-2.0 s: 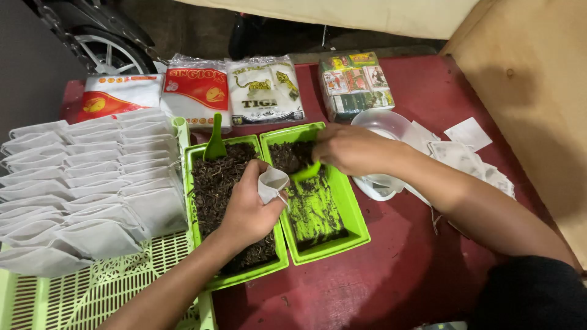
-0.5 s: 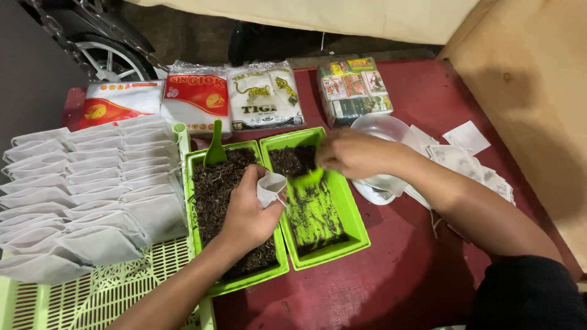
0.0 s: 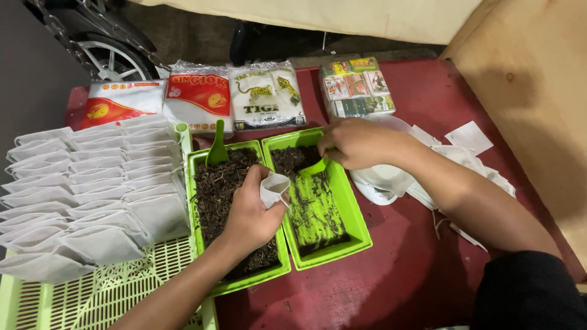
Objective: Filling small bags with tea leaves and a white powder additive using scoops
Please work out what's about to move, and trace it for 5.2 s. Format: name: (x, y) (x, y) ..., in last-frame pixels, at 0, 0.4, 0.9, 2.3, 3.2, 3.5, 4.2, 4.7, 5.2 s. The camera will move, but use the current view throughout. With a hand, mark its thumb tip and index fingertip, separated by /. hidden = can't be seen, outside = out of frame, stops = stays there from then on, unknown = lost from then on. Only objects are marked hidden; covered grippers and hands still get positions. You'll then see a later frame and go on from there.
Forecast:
green plastic scoop: (316, 168) (327, 182) (321, 169) (312, 147) (312, 158) (306, 160) (298, 167) (302, 166) (310, 162)
right hand: (324, 160)/(327, 160) (329, 175)/(341, 171) (329, 157)/(329, 157) (307, 153)/(309, 142) (308, 164)/(314, 162) (302, 158)/(303, 152) (305, 174)/(305, 171) (304, 177)/(308, 172) (320, 162)/(316, 157)

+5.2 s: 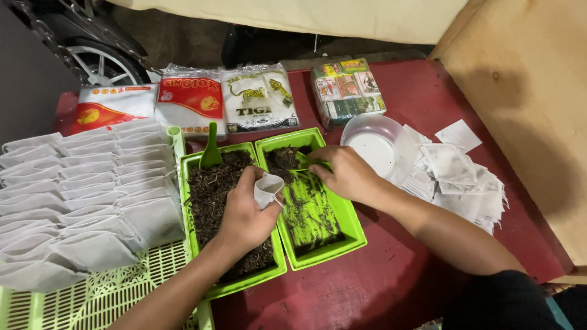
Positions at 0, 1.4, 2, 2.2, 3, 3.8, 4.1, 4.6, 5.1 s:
green plastic scoop: (303, 162) (315, 155) (317, 182) (308, 180) (300, 173) (324, 185) (306, 160) (303, 173) (293, 160)
right hand: (312, 162)/(308, 157) (330, 152)/(326, 150) (331, 174)/(329, 174) (327, 174)/(320, 176) (309, 169)/(303, 167) (333, 178)/(332, 176) (314, 158)/(310, 157) (313, 170)/(317, 166) (299, 152)/(300, 152)

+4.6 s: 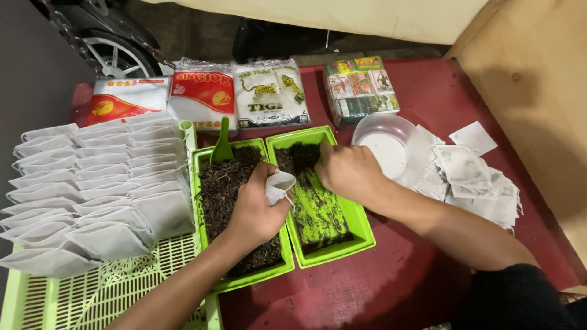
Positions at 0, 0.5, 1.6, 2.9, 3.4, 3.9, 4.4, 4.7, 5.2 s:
small white drawstring tea bag: (279, 186) (278, 185) (280, 188) (279, 180) (281, 172) (279, 180) (279, 183) (273, 180) (272, 175)
green plastic scoop: (315, 171) (305, 158) (309, 145) (332, 144) (333, 146) (319, 151) (301, 164) (290, 164) (288, 161)
left hand: (287, 195)/(281, 179) (289, 195)/(279, 176) (286, 203)/(282, 177) (284, 193)/(277, 165) (291, 187)/(275, 158) (292, 194)/(276, 162) (296, 192)/(278, 165) (291, 184)/(270, 153) (284, 187)/(267, 159)
right hand: (325, 168)/(329, 164) (311, 150)/(312, 149) (315, 138)/(316, 141) (347, 129)/(347, 136) (348, 131)/(349, 137) (334, 136)/(338, 141) (310, 152)/(308, 158) (298, 158)/(300, 153) (300, 154)/(301, 149)

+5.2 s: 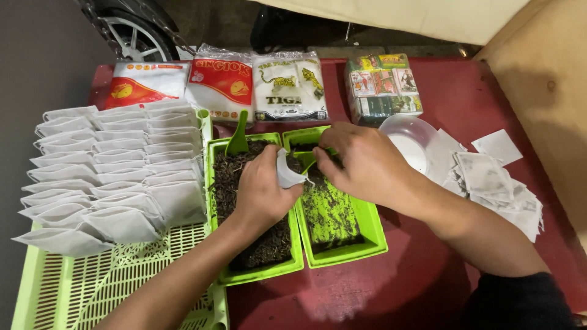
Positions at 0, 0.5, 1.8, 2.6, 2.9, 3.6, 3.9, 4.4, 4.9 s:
green plastic scoop: (307, 160) (306, 155) (326, 150) (321, 159) (324, 160) (329, 152) (321, 149) stops
right hand: (320, 154)/(321, 149) (304, 149)/(300, 146) (339, 145)/(335, 148) (326, 147)/(333, 140) (339, 144)/(342, 137) (334, 147)/(344, 143) (326, 145)/(330, 141) (325, 147)/(324, 148) (323, 139)/(326, 140)

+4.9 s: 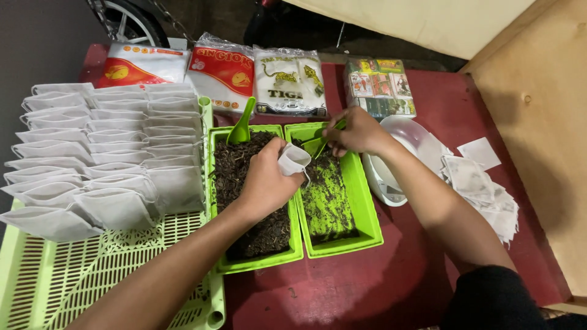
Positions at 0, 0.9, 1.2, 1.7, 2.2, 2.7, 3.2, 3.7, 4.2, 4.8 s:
small white drawstring tea bag: (293, 160) (293, 161) (292, 162) (294, 164) (296, 166) (299, 171) (296, 173) (293, 172) (291, 165) (291, 165)
green plastic scoop: (319, 143) (344, 139) (348, 138) (350, 140) (347, 143) (339, 149) (330, 152) (322, 149) (317, 144) (315, 148)
right hand: (324, 134)/(327, 135) (353, 126)/(351, 127) (356, 126)/(356, 127) (360, 128)/(360, 129) (360, 130)/(360, 131) (353, 135)/(352, 138) (342, 140)/(340, 137) (324, 135)/(322, 139) (325, 129)/(323, 137) (325, 137)/(322, 140)

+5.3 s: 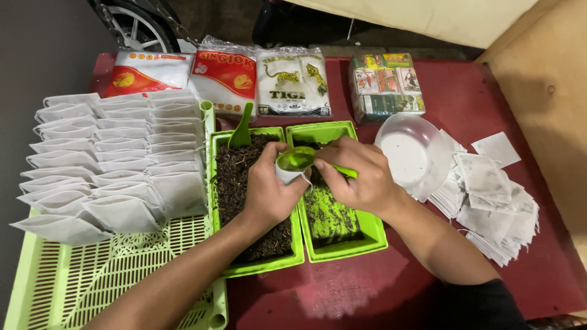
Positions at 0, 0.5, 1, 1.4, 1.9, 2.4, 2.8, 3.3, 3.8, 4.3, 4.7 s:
green plastic scoop: (308, 160) (332, 148) (341, 135) (329, 156) (342, 145) (353, 142) (352, 146) (331, 147) (340, 132) (331, 145) (346, 133)
left hand: (307, 172)/(293, 153) (308, 176)/(293, 158) (307, 181)/(297, 162) (300, 178)/(294, 158) (298, 176)/(293, 157) (298, 178)/(293, 158) (302, 180)/(295, 160) (304, 184)/(299, 160) (306, 183)/(299, 162) (309, 183)/(299, 164) (317, 187)/(303, 158)
right hand: (319, 156)/(311, 159) (347, 149)/(343, 152) (348, 134)/(354, 128) (327, 153)/(333, 146) (353, 131)/(355, 131) (370, 123)/(368, 129) (373, 121)/(372, 125) (350, 129)/(351, 137) (353, 123)/(355, 121) (340, 136)/(345, 119) (311, 179)/(306, 175)

